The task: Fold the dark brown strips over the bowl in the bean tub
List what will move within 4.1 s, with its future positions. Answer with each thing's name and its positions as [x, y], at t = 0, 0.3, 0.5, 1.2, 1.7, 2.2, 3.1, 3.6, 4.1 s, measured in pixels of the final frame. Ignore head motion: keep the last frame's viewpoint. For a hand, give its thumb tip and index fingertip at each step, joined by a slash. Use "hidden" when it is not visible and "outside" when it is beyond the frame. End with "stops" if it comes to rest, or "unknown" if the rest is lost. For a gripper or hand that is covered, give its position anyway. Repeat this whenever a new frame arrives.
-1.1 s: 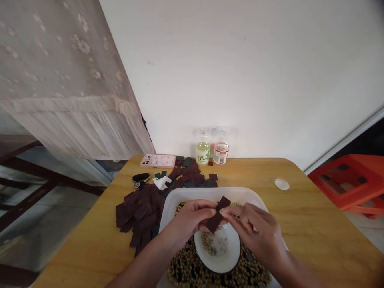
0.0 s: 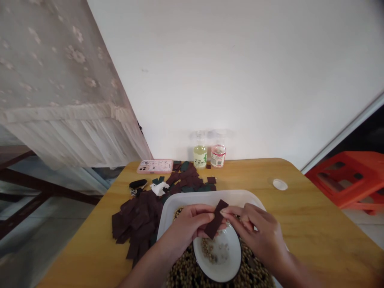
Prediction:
dark brown strip: [216, 219] [216, 219] [216, 219] [215, 221] [215, 221] [216, 221] [217, 226] [218, 230] [219, 231]
left hand: [217, 216]/[220, 212] [218, 216]/[222, 212] [218, 215]/[221, 212] [218, 216]/[222, 213] [218, 216]/[220, 212] [218, 217]/[221, 212] [218, 221]/[223, 217] [220, 224]/[226, 219] [220, 224]/[225, 220]
right hand: [229, 216]/[235, 229] [230, 215]/[238, 230] [230, 217]/[237, 230] [231, 214]/[240, 229] [228, 219]/[232, 229] [228, 219]/[233, 231] [228, 214]/[240, 223] [229, 217]/[242, 231] [231, 214]/[238, 226]

